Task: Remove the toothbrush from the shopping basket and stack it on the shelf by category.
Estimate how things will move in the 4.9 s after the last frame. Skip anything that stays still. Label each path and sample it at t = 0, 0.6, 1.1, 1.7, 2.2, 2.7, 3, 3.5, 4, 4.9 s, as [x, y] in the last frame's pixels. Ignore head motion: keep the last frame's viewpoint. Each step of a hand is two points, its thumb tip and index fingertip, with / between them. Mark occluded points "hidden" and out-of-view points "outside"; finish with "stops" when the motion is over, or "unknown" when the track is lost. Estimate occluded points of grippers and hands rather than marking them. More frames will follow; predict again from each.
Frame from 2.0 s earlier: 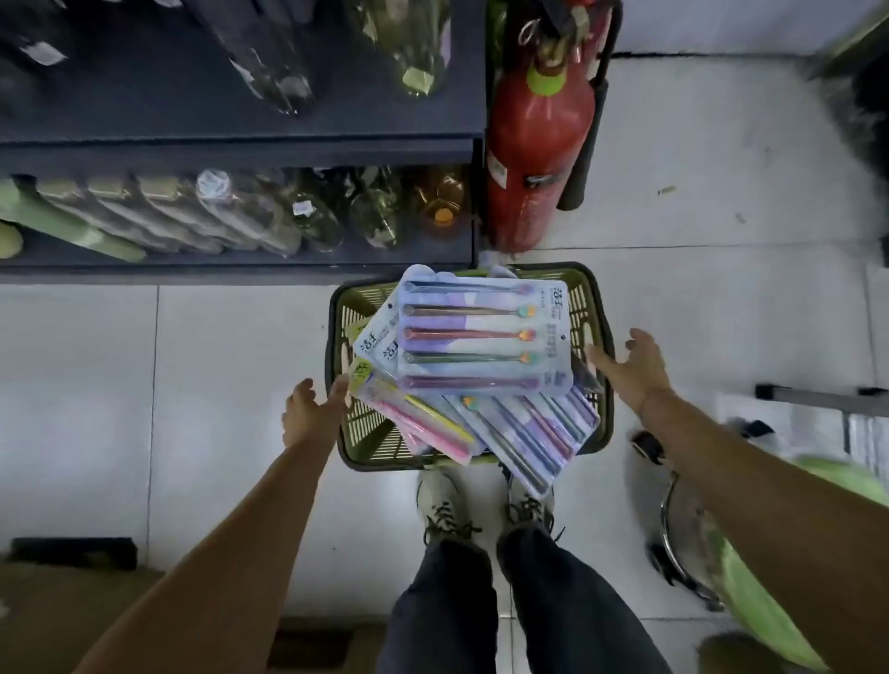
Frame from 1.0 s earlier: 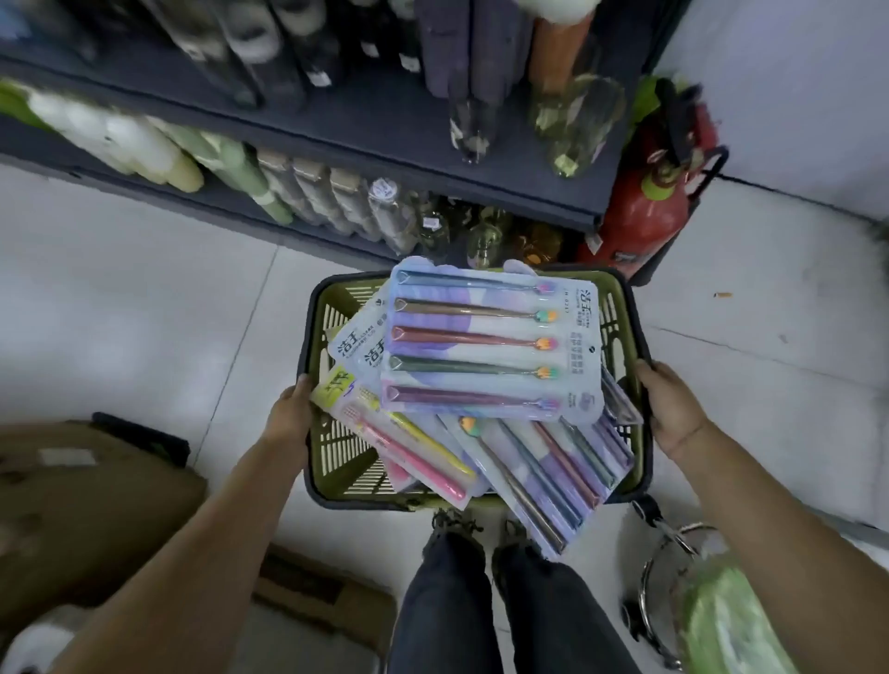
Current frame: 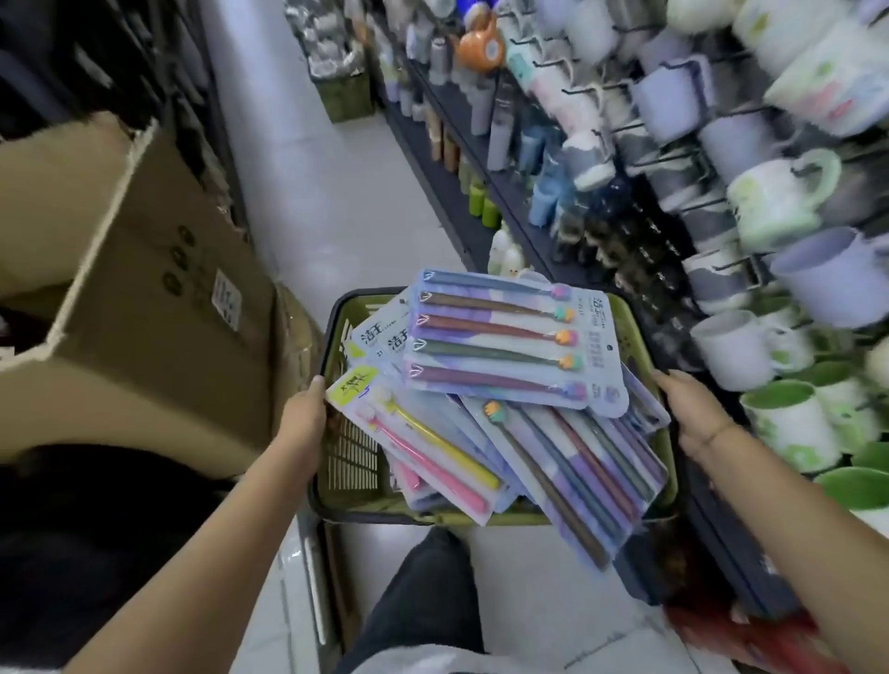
green shopping basket: [493, 410] [423, 197] [362, 78] outside outside outside outside outside outside outside
stack of purple toothbrush packs: [511, 375] [430, 179] [368, 66] outside outside outside outside outside outside outside
bunch of yellow-topped and blue toothbrush packs: [414, 445] [367, 224] [325, 103] [262, 2] outside outside outside outside outside outside
left hand: [320, 376]/[341, 399] [290, 196]/[308, 213] [254, 84]/[271, 92] outside outside outside outside outside outside outside
right hand: [650, 365]/[642, 369] [526, 161]/[519, 171] [435, 42]/[442, 68] outside outside outside outside outside outside outside

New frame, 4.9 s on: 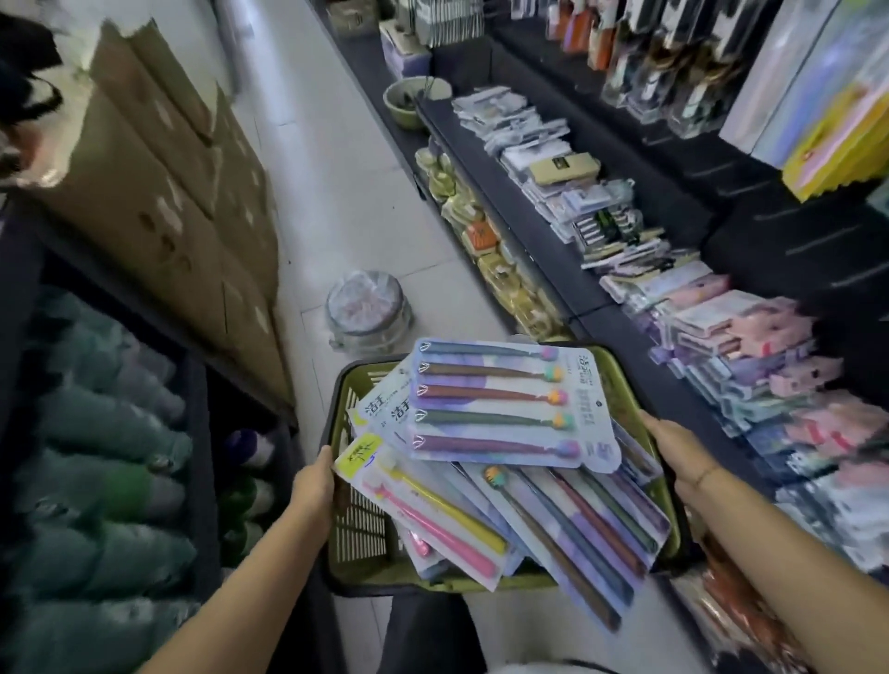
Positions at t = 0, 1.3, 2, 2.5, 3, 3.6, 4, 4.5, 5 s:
green shopping basket: [503, 472] [449, 197] [436, 205] [431, 252] [432, 268] stops
stack of purple toothbrush packs: [507, 438] [462, 207] [443, 215] [440, 262] [440, 278] [437, 260] [438, 268] [435, 264] [428, 247]
bunch of yellow-topped and blue toothbrush packs: [421, 510] [411, 126] [409, 145] [411, 204] [415, 225] [401, 206] stops
left hand: [332, 448]/[352, 469] [404, 152]/[400, 159] [423, 169]/[417, 177] [426, 213]/[418, 225] [429, 227]/[418, 244] [439, 225]/[438, 232] [429, 236]/[428, 246] [428, 251]/[427, 258] [425, 231]/[433, 237]
right hand: [634, 404]/[645, 419] [519, 243]/[511, 255] [475, 253]/[466, 255] [466, 290]/[460, 299] [478, 302]/[469, 314] [458, 261]/[466, 272] [463, 286]/[467, 289] [448, 261]/[453, 273] [433, 251]/[444, 257]

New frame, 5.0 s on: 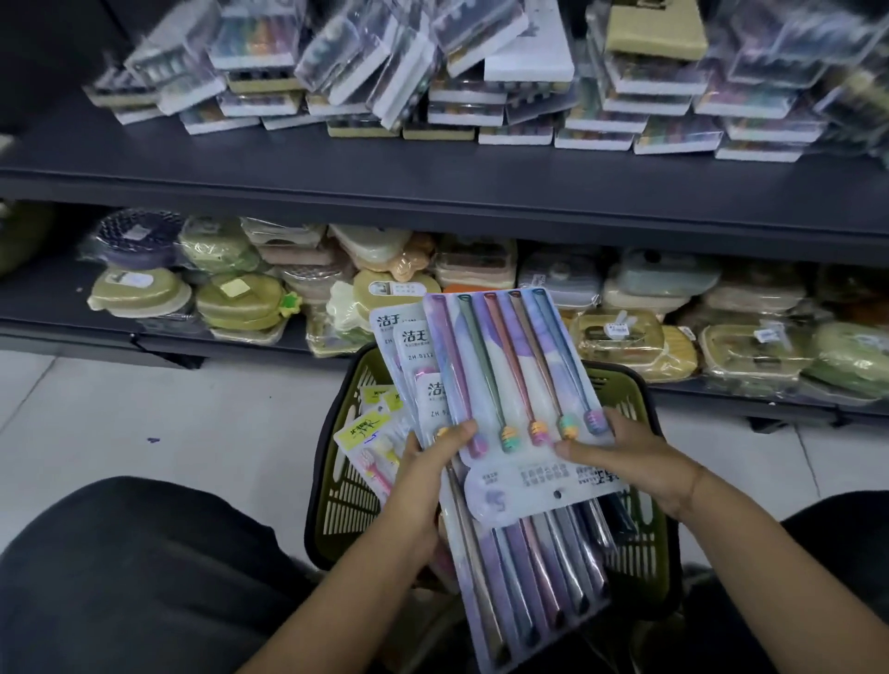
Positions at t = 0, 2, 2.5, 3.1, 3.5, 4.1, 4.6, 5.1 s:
stack of purple toothbrush packs: [510, 452] hidden [122, 193] [239, 5] outside outside stops
purple five-toothbrush pack: hidden [544, 179] [440, 55] [448, 11] [447, 4] outside stops
bunch of yellow-topped and blue toothbrush packs: [382, 452] [382, 452] hidden hidden hidden [421, 485] [426, 484] [429, 483]
yellow-topped five-toothbrush pack: hidden [487, 411] hidden hidden hidden [495, 455] [492, 466] [499, 458]
right hand: [552, 446]/[556, 424] [617, 123]/[583, 129] outside outside outside [501, 430]/[523, 406] [484, 454]/[520, 433] [499, 446]/[501, 439]

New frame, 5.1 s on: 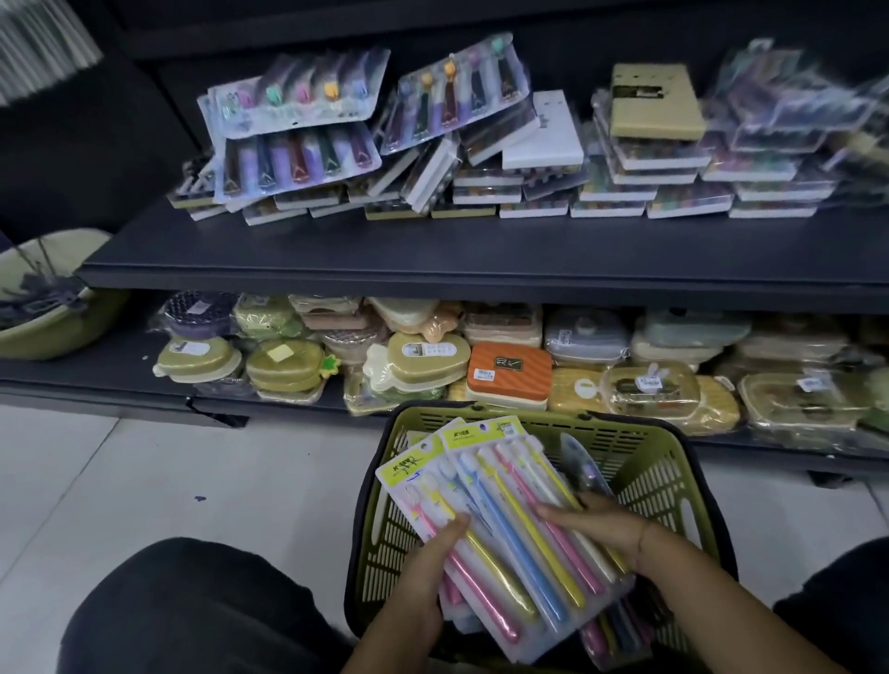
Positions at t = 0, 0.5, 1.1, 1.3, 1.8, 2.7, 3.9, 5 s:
bunch of yellow-topped and blue toothbrush packs: [465, 549] [426, 545] [364, 417] [399, 272] [476, 79] [393, 57] [419, 15] hidden
yellow-topped five-toothbrush pack: [535, 521] [510, 499] [497, 366] [548, 244] [639, 78] [484, 15] [720, 89] hidden
purple toothbrush pack with blue-backed pack: [590, 472] [590, 472] [590, 472] [590, 472] hidden hidden hidden [599, 520]
left hand: [480, 525]/[480, 537] [428, 516]/[425, 533] [373, 347]/[410, 358] [393, 204]/[423, 250] [465, 22]/[461, 108] [332, 67]/[287, 41] [477, 119]/[460, 46] [485, 497]/[447, 500]
right hand: [534, 509]/[537, 499] [542, 526]/[505, 496] [539, 399]/[499, 346] [555, 272]/[527, 273] [626, 99]/[592, 142] [510, 39]/[519, 43] [758, 77]/[769, 64] [568, 507]/[580, 498]

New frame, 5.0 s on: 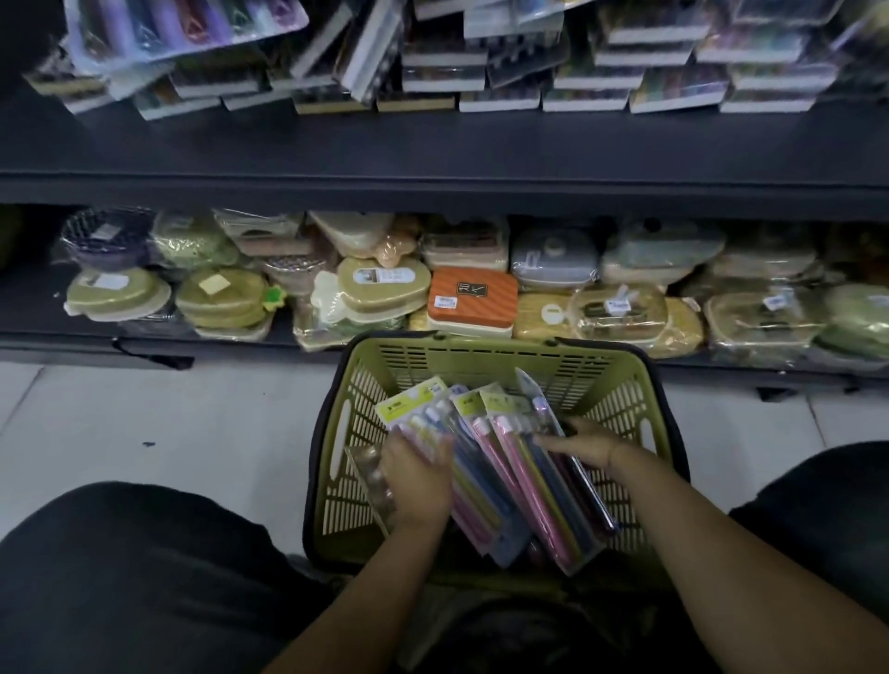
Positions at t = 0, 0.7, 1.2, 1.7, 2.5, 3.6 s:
purple toothbrush pack with blue-backed pack: [563, 445] [532, 456] [524, 456] [503, 451] [391, 454] [370, 459]
bunch of yellow-topped toothbrush packs: [458, 466] [445, 461] [443, 448] [418, 419] [502, 490] [466, 462]
left hand: [448, 429]/[409, 433] [441, 428]/[475, 440] [513, 466]/[487, 451] [487, 449]/[467, 445] [367, 438]/[373, 439] [389, 461]/[382, 456]
right hand: [532, 434]/[544, 424] [543, 427]/[554, 440] [530, 410]/[537, 410] [521, 411]/[520, 441] [495, 483]/[498, 504] [472, 482]/[473, 461]

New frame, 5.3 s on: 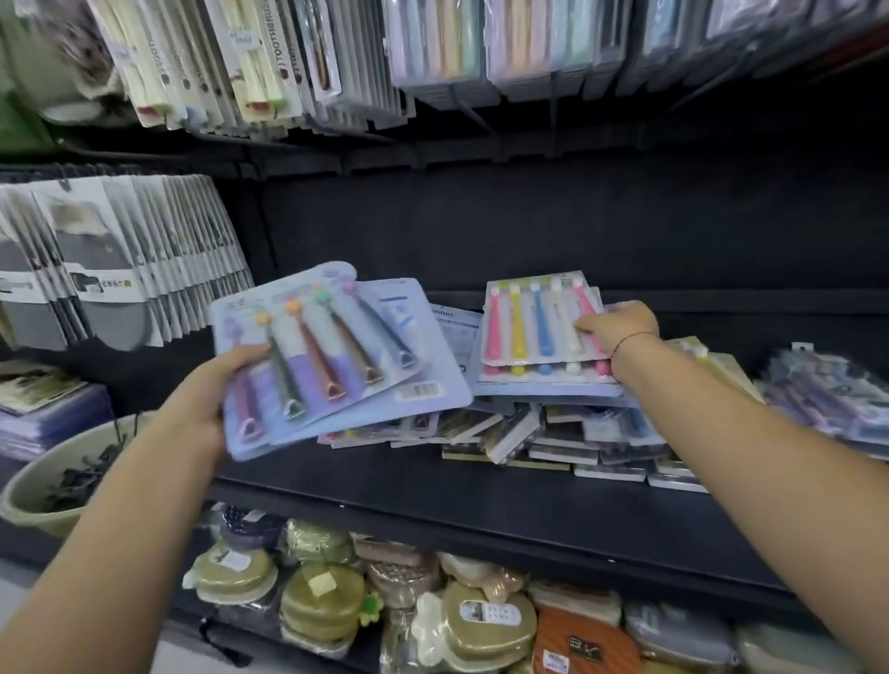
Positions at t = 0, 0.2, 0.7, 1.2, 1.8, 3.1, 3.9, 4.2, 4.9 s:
purple toothbrush pack with blue-backed pack: [333, 359] [396, 317] [387, 320] [417, 322] [416, 344] hidden hidden hidden hidden
left hand: [277, 352]/[288, 354] [359, 306]/[358, 316] [356, 292]/[318, 319] [388, 298]/[372, 318] [433, 557]/[442, 548] outside outside outside outside
right hand: [574, 322]/[592, 319] [585, 323]/[590, 322] [530, 404]/[541, 332] [533, 397]/[557, 324] [584, 635]/[579, 610] outside outside outside outside

